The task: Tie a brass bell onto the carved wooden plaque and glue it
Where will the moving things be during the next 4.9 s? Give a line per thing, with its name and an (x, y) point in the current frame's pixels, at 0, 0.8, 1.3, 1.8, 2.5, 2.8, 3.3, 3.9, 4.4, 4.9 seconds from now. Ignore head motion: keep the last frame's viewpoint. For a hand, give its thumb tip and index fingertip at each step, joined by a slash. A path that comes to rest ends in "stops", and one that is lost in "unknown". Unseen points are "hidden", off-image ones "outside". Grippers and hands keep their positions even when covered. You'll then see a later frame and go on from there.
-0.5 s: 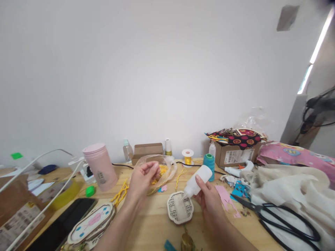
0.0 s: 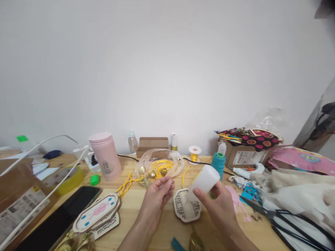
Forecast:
white glue bottle with yellow label: (204, 182) (197, 186) (197, 185) (197, 186) (197, 186) (197, 186) (197, 185) (208, 179) stops
left hand: (172, 181)/(170, 178) (182, 189)/(182, 187) (183, 191)/(184, 189) (182, 192)/(184, 191) (182, 192)/(185, 193) (182, 193)/(185, 193) (182, 194)/(185, 194) (186, 203)/(188, 198) (183, 203)/(184, 197) (182, 205)/(182, 199)
right hand: (195, 188)/(199, 180) (189, 194)/(193, 189) (189, 192)/(194, 187) (189, 193)/(194, 187) (190, 193)/(193, 185) (189, 192)/(193, 185) (189, 192)/(193, 184) (201, 181)/(204, 174) stops

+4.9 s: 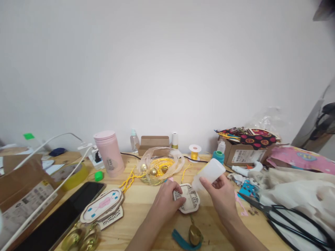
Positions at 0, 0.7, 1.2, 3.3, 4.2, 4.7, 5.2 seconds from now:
white glue bottle with yellow label: (208, 175) (224, 174) (225, 177) (222, 176) (223, 174) (219, 175) (219, 176)
carved wooden plaque with cord and bell: (187, 199) (186, 198) (186, 198) (186, 198) (190, 192) (187, 196) (181, 204)
left hand: (182, 199)/(182, 194) (168, 173)/(167, 173) (160, 169)/(163, 183) (151, 192)/(147, 195) (194, 198)/(181, 169) (187, 201)/(183, 169) (171, 215)/(176, 175)
right hand: (201, 176)/(206, 170) (230, 166)/(213, 164) (234, 169)/(212, 166) (232, 168)/(212, 166) (232, 165)/(213, 164) (227, 166)/(211, 166) (226, 167)/(209, 166)

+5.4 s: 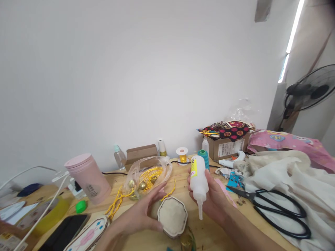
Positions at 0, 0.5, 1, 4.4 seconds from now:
white glue bottle with yellow label: (199, 179) (200, 179) (198, 180) (190, 184)
carved wooden plaque with cord and bell: (172, 216) (172, 211) (171, 212) (171, 209)
left hand: (161, 228)/(164, 183) (161, 221)/(167, 180) (161, 213)/(162, 182) (145, 176)/(144, 177)
right hand: (204, 168)/(191, 171) (203, 167)/(191, 171) (203, 169)/(190, 172) (191, 179)/(185, 186)

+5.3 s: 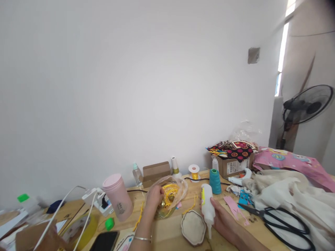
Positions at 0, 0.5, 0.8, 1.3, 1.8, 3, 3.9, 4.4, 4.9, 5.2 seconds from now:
white glue bottle with yellow label: (208, 205) (205, 204) (207, 201) (209, 197) (212, 194) (207, 199) (207, 201) (208, 200) (209, 199) (212, 197)
left hand: (165, 191)/(163, 190) (160, 188)/(164, 189) (164, 185)/(163, 187) (161, 184)/(163, 185) (177, 210)/(175, 202) (159, 184)/(158, 181) (158, 190)/(157, 187) (153, 192)/(154, 188) (159, 188)/(157, 185) (170, 191)/(168, 188)
right hand: (207, 198)/(205, 200) (207, 197)/(204, 200) (208, 195)/(205, 198) (211, 190)/(204, 192) (212, 194)/(208, 190) (207, 196)/(203, 191) (209, 196)/(202, 199) (210, 195)/(202, 194) (211, 194)/(205, 195) (214, 192)/(209, 193)

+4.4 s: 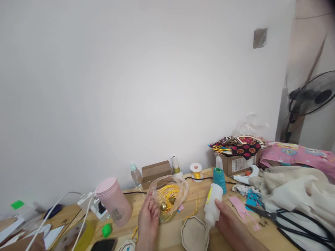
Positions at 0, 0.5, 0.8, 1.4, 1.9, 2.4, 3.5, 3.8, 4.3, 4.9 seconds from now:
white glue bottle with yellow label: (213, 204) (214, 204) (217, 201) (215, 203) (213, 208) (213, 209) (204, 205) (208, 205) stops
left hand: (152, 195)/(153, 191) (157, 192)/(155, 187) (170, 194)/(168, 191) (153, 194)/(153, 190) (171, 222)/(171, 216) (178, 233)/(178, 226) (184, 211)/(186, 209) (185, 212)/(187, 211) (187, 212)/(189, 211) (188, 214)/(189, 209)
right hand: (215, 198)/(206, 197) (216, 198)/(209, 198) (220, 195)/(214, 197) (212, 202)/(210, 197) (211, 205)/(207, 201) (214, 204)/(207, 204) (200, 213)/(201, 199) (202, 212)/(204, 200) (203, 213)/(205, 200) (202, 216)/(205, 203)

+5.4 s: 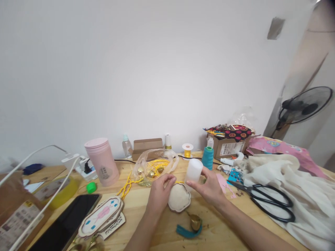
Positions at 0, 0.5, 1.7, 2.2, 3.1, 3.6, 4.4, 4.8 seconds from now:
white glue bottle with yellow label: (193, 173) (194, 172) (201, 168) (216, 159) (215, 159) (215, 158) (208, 163) (202, 175)
left hand: (175, 177)/(178, 179) (177, 180)/(179, 181) (179, 181)/(182, 182) (190, 190)/(193, 191) (189, 197)/(194, 193) (188, 200)/(192, 193) (152, 168)/(149, 167) (141, 159)/(145, 168)
right hand: (188, 180)/(191, 172) (188, 179)/(192, 171) (194, 172)/(198, 164) (209, 161)/(213, 154) (208, 161)/(212, 156) (208, 160)/(212, 154) (212, 158)/(204, 159) (204, 166)/(194, 168)

